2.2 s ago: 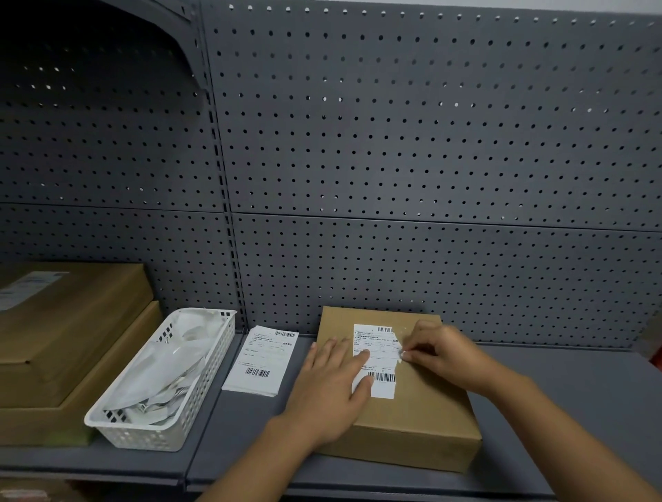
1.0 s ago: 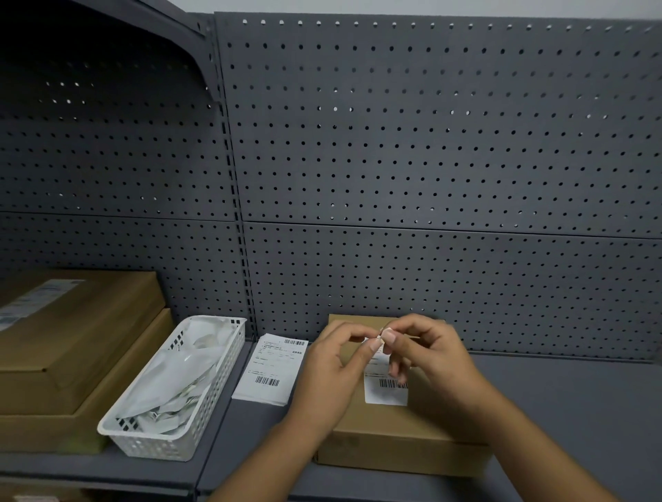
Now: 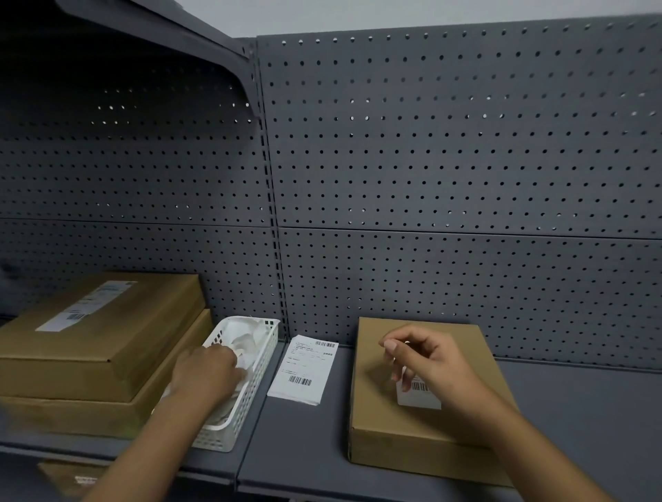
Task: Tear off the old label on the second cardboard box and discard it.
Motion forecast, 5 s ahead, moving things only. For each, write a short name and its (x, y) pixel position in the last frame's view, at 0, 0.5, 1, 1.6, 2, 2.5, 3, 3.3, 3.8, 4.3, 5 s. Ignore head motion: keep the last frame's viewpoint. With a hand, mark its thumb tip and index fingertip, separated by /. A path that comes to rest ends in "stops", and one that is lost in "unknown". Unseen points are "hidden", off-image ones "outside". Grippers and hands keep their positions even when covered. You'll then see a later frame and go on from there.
left hand: (237, 361)/(220, 376) (225, 353)/(233, 358) (233, 348)/(224, 375) (219, 370)/(231, 379) (218, 367)/(231, 373) (205, 373)/(208, 384) (193, 380)/(217, 348) (198, 374)/(212, 365) (204, 384)/(212, 374) (210, 369)/(218, 372) (233, 372)/(234, 368)
right hand: (391, 343)/(384, 349) (410, 346)/(404, 354) (401, 348)/(393, 352) (389, 348)/(382, 353) (384, 346)/(377, 350) (385, 347)/(378, 352) (402, 340)/(397, 348) (410, 383)/(404, 378) (396, 399)/(393, 397) stops

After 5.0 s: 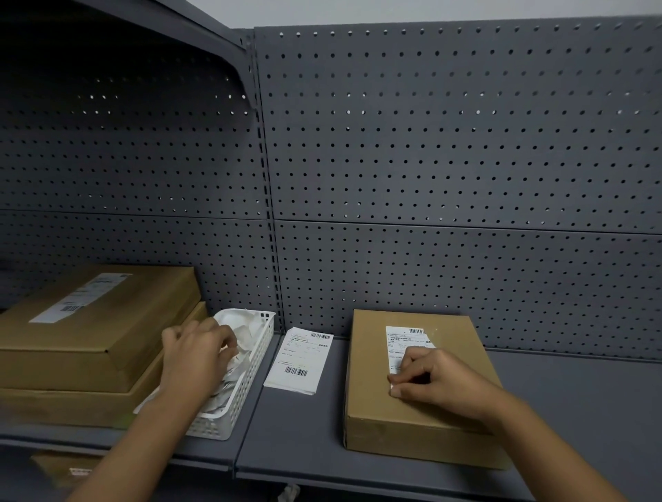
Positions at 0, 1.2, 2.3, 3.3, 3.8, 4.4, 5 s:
left hand: (230, 362)/(231, 358) (376, 372)/(379, 353) (372, 368)/(377, 361) (373, 368)/(378, 360) (393, 369)/(387, 348) stops
right hand: (392, 388)/(389, 383) (393, 388)/(390, 388) (403, 386)/(395, 377) (408, 387)/(399, 381) (434, 395)/(422, 383) (427, 388)/(425, 393) (426, 394)/(427, 396)

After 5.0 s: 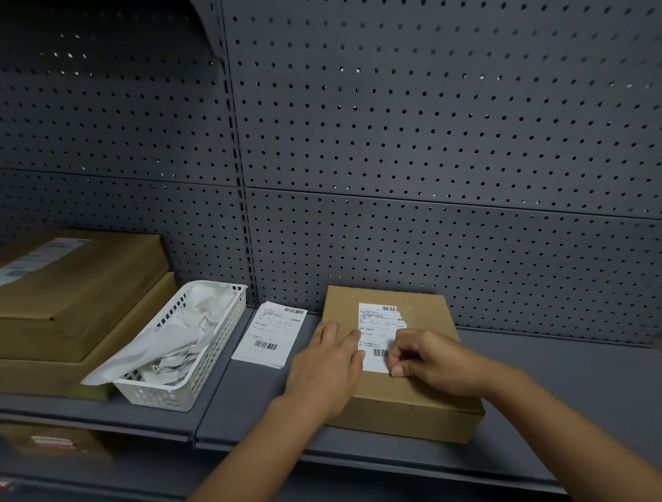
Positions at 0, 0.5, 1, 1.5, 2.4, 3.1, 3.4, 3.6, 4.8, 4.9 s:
torn white shipping label: (381, 336) (381, 337) (381, 336) (379, 335) (377, 332) (378, 328) (376, 324) (373, 323) (395, 312) (396, 312)
left hand: (361, 346)/(359, 323) (360, 347)/(359, 324) (360, 346)/(358, 324) (360, 346)/(359, 324) (345, 345)/(346, 324) (345, 349)/(345, 325) (349, 349)/(349, 331) (354, 344)/(348, 332) (358, 347)/(348, 313) (359, 343)/(347, 312)
right hand: (392, 370)/(393, 371) (398, 353)/(397, 356) (402, 371)/(398, 371) (405, 360)/(397, 362) (391, 356)/(394, 359) (390, 344)/(393, 350) (390, 331)/(394, 341) (376, 338)/(375, 332) (415, 317)/(412, 324) (413, 316)/(412, 324)

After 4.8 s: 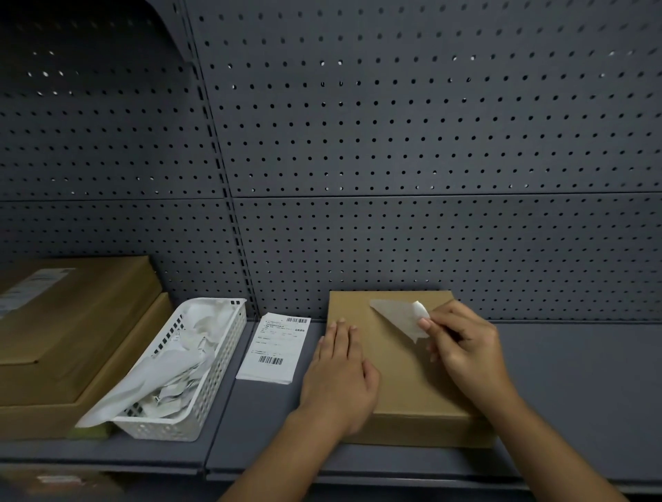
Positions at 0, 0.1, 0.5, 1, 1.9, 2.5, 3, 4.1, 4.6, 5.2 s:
torn white shipping label: (403, 317) (404, 317) (409, 316) (402, 315) (406, 328) (366, 308) stops
left hand: (368, 358)/(353, 320) (368, 352)/(352, 319) (365, 354)/(354, 318) (366, 359)/(352, 319) (391, 332)/(394, 327) (352, 323)/(361, 314) stops
right hand: (425, 320)/(422, 328) (423, 319)/(422, 328) (438, 314)/(416, 298) (421, 316)/(415, 311) (426, 319)/(418, 319) (414, 341)/(409, 336) (418, 342)/(411, 338) (416, 337)/(410, 338) (413, 341)/(418, 339) (431, 344)/(420, 340)

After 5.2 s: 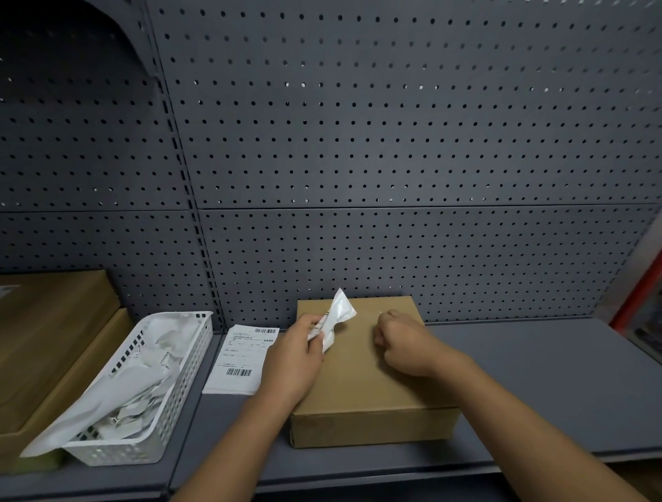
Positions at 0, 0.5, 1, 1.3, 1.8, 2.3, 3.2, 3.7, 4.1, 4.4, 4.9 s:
torn white shipping label: (334, 317) (328, 311) (332, 312) (334, 321) (305, 326) (161, 334) (165, 358) (160, 356) stops
left hand: (319, 334)/(326, 323) (315, 326)/(330, 319) (316, 305)/(344, 304) (336, 319)/(351, 316) (308, 326)/(314, 324) (128, 343)/(138, 318) (154, 374)/(159, 380) (155, 338)/(163, 331) (214, 345)/(224, 331) (260, 373)/(254, 366) (257, 374)/(253, 375)
right hand: (394, 345)/(384, 343) (385, 292)/(384, 307) (341, 307)/(339, 314) (338, 318)/(337, 320) (336, 316)/(322, 311) (292, 326)/(276, 330) (350, 322)/(328, 333) (369, 317)/(350, 328) (366, 344)/(348, 356) (364, 353)/(346, 361) (366, 355)/(347, 361)

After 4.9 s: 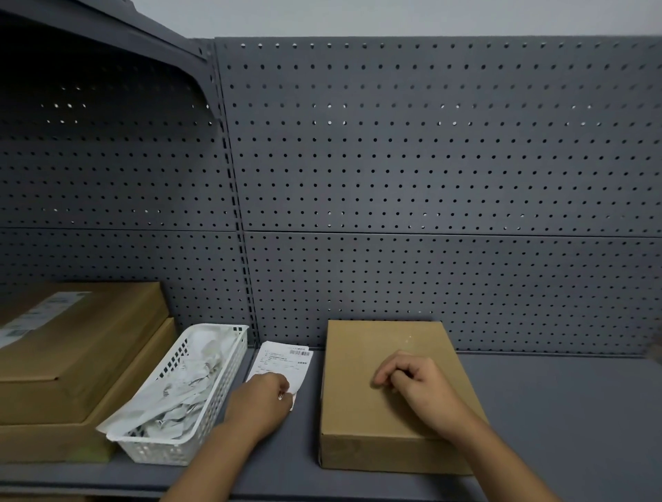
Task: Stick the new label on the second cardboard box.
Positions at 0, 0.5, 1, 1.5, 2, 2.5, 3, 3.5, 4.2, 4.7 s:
intact white shipping label: (280, 371) (303, 340) (377, 320) (404, 317) (404, 322) (402, 320) (394, 314) stops
left hand: (288, 389)/(284, 390) (295, 346)/(298, 355) (381, 347)/(383, 342) (403, 363)/(405, 336) (401, 360)/(407, 336) (402, 353)/(404, 329) (398, 350)/(405, 322) (398, 352)/(403, 325) (398, 355)/(407, 329) (398, 357)/(409, 331)
right hand: (395, 379)/(376, 384) (398, 362)/(380, 358) (400, 346)/(385, 329) (410, 362)/(409, 329) (413, 361)/(411, 330) (415, 353)/(408, 339) (406, 348)/(400, 338) (408, 350)/(400, 343) stops

